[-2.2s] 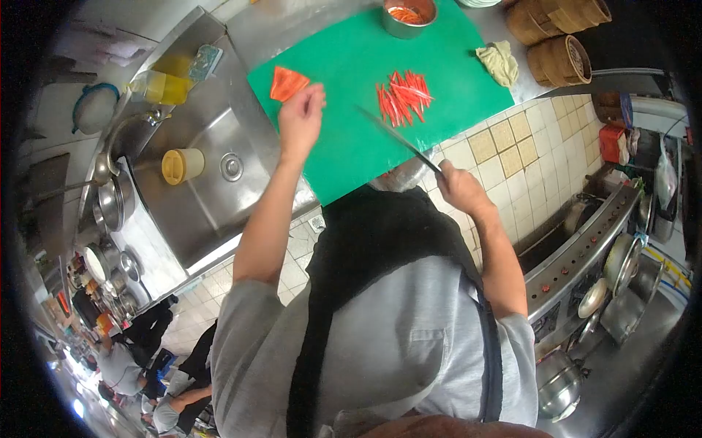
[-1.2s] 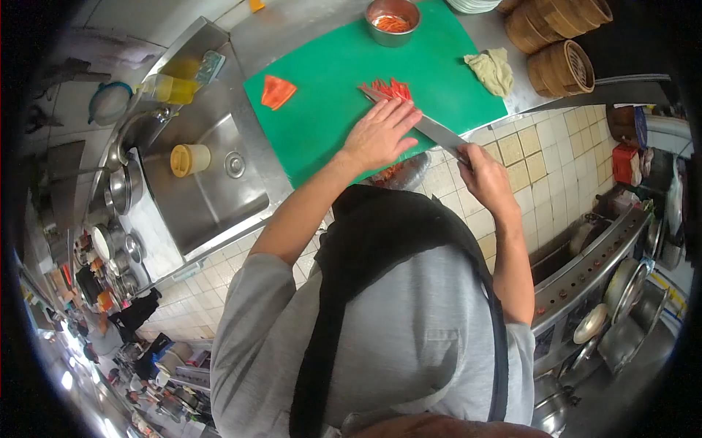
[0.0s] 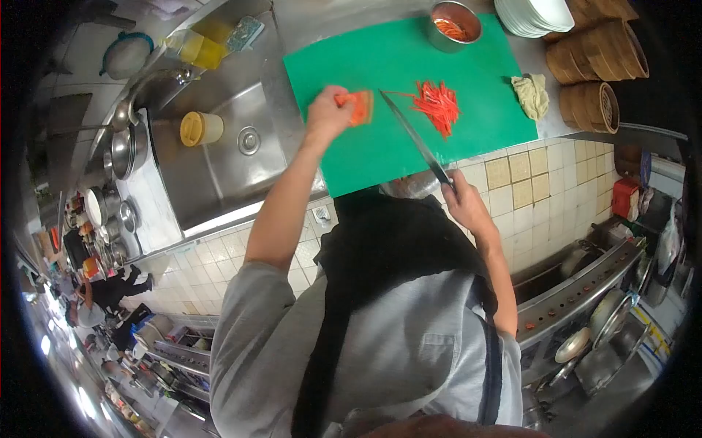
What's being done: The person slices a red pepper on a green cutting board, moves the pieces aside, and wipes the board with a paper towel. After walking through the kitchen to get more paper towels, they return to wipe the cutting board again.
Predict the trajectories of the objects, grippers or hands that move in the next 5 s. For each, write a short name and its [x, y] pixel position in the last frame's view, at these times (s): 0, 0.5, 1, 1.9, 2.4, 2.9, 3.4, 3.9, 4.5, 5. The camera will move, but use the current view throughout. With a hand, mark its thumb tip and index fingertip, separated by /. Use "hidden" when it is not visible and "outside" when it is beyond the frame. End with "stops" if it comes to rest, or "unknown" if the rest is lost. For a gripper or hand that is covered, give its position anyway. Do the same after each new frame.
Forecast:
chef's knife with black handle: [420, 145] [427, 143] [416, 148] [411, 143] [410, 144] [407, 136] [407, 140] [406, 133] [418, 140] [424, 145]
red pepper piece: [356, 107] [370, 121] [376, 121] [385, 117] [389, 120] [387, 120] [387, 121] [382, 120] [383, 117] [397, 122]
left hand: [352, 102]/[342, 93] [347, 114]/[337, 106] [371, 125]/[367, 108] [380, 127]/[384, 104] [382, 128]/[385, 101] [383, 129]/[385, 102] [382, 129]/[385, 101] [380, 126]/[377, 102] [380, 128]/[385, 112] [396, 130]/[400, 109]
right hand: [445, 187]/[448, 177] [443, 186]/[447, 178] [430, 193]/[437, 188] [428, 190]/[435, 188] [426, 192]/[432, 189] [415, 177]/[420, 175] [420, 184]/[426, 180] [420, 174]/[426, 170] [428, 185]/[435, 181] [430, 186]/[439, 185]

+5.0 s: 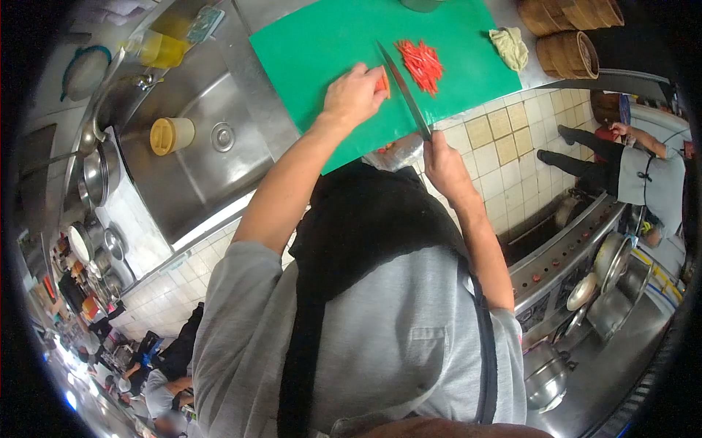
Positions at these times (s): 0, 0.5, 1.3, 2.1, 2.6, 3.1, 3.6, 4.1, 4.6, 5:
chef's knife with black handle: [412, 104] [411, 105] [404, 103] [402, 100] [406, 109] [403, 103] [401, 96] [400, 96] [401, 105] [403, 104]
right hand: [426, 146]/[435, 143] [427, 150]/[434, 147] [418, 145]/[423, 143] [417, 143]/[422, 139] [424, 156]/[430, 151] [420, 151]/[428, 146] [416, 137]/[422, 132] [412, 137]/[420, 133] [415, 148]/[422, 145] [421, 151]/[428, 146]

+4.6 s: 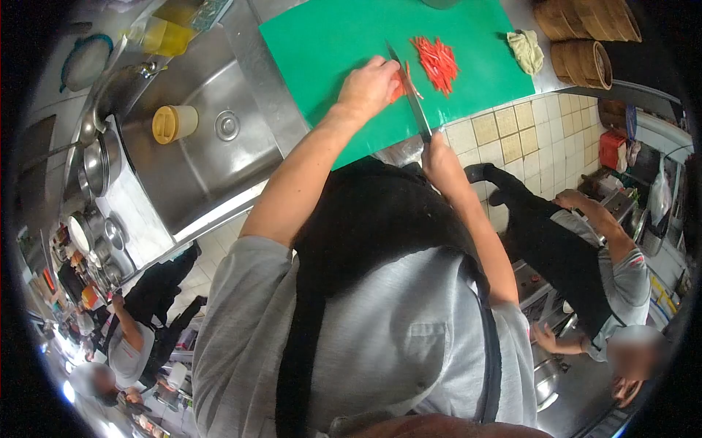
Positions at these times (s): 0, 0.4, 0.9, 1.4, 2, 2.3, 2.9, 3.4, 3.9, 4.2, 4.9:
left hand: [395, 83]/[395, 69] [394, 83]/[394, 71] [394, 83]/[393, 71] [393, 83]/[392, 71] [392, 83]/[392, 72] [393, 84]/[391, 72] [393, 85]/[389, 72] [377, 73]/[377, 60] [389, 86]/[391, 72] stops

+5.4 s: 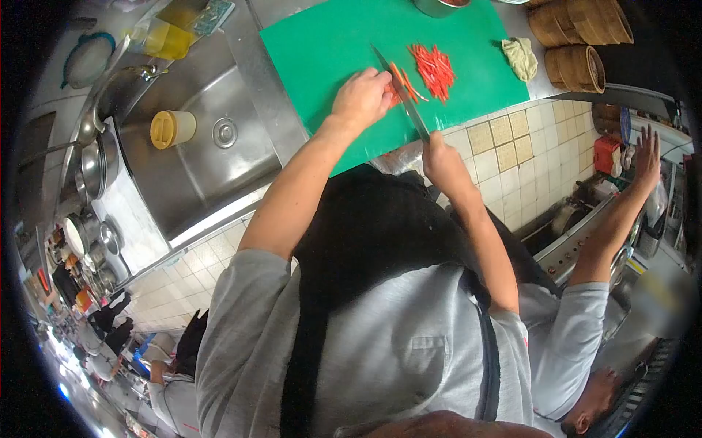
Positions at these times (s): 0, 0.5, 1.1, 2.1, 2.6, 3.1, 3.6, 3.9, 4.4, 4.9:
chef's knife with black handle: [409, 105] [407, 103] [407, 106] [412, 120] [405, 105] [402, 108] [406, 121] [401, 109] stops
right hand: [428, 147]/[434, 144] [424, 142]/[431, 139] [426, 147]/[433, 144] [430, 164]/[438, 163] [422, 140]/[430, 138] [416, 147]/[425, 145] [424, 163]/[430, 161] [419, 147]/[427, 144] [416, 142]/[424, 138] [412, 144]/[420, 140]

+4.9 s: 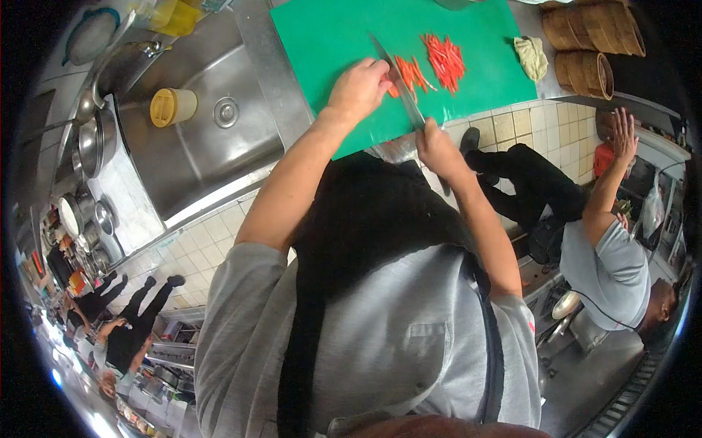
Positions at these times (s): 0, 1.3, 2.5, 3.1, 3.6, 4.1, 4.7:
chef's knife with black handle: [405, 96] [433, 88] [417, 95] [416, 94] [414, 96] [422, 99] [416, 103]
red pepper piece: [391, 88] [400, 75] stops
left hand: [390, 85]/[385, 72] [381, 60]/[378, 55] [400, 73]/[397, 70] [400, 74]/[397, 69] [398, 74]/[395, 70] [389, 68]/[388, 64] [396, 71]/[393, 66]
right hand: [418, 132]/[426, 129] [443, 128]/[451, 128] [436, 139]/[442, 136] [434, 137]/[441, 135] [425, 133]/[433, 132] [435, 140]/[443, 140] [430, 145]/[439, 143]

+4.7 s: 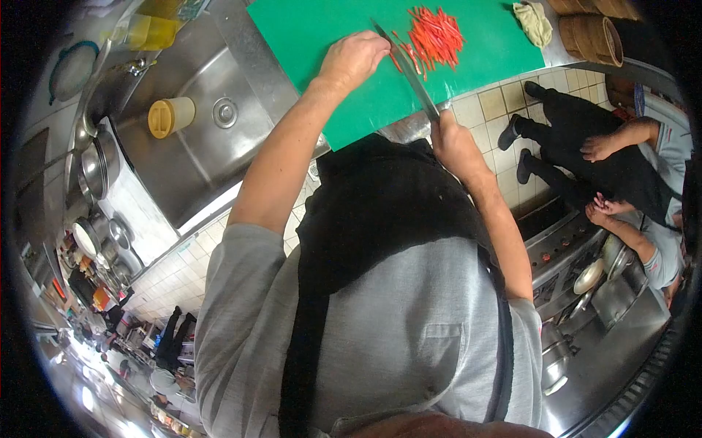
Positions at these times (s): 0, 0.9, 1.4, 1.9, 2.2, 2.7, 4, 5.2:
chef's knife with black handle: [415, 82] [460, 55] [528, 61] [580, 99] [586, 96] [434, 24] [335, 40] [321, 289]
left hand: [387, 51]/[385, 46] [414, 31]/[416, 26] [470, 100]/[482, 63] [444, 66]/[447, 35] [326, 42]/[310, 20] [310, 135]/[290, 116] [356, 247]/[335, 245] [350, 299]/[349, 296]
right hand: [434, 125]/[443, 122] [468, 110]/[476, 108] [498, 100]/[504, 86] [554, 138]/[558, 124] [545, 142]/[543, 130] [447, 77]/[438, 65] [395, 61]/[375, 46] [304, 298]/[302, 293]

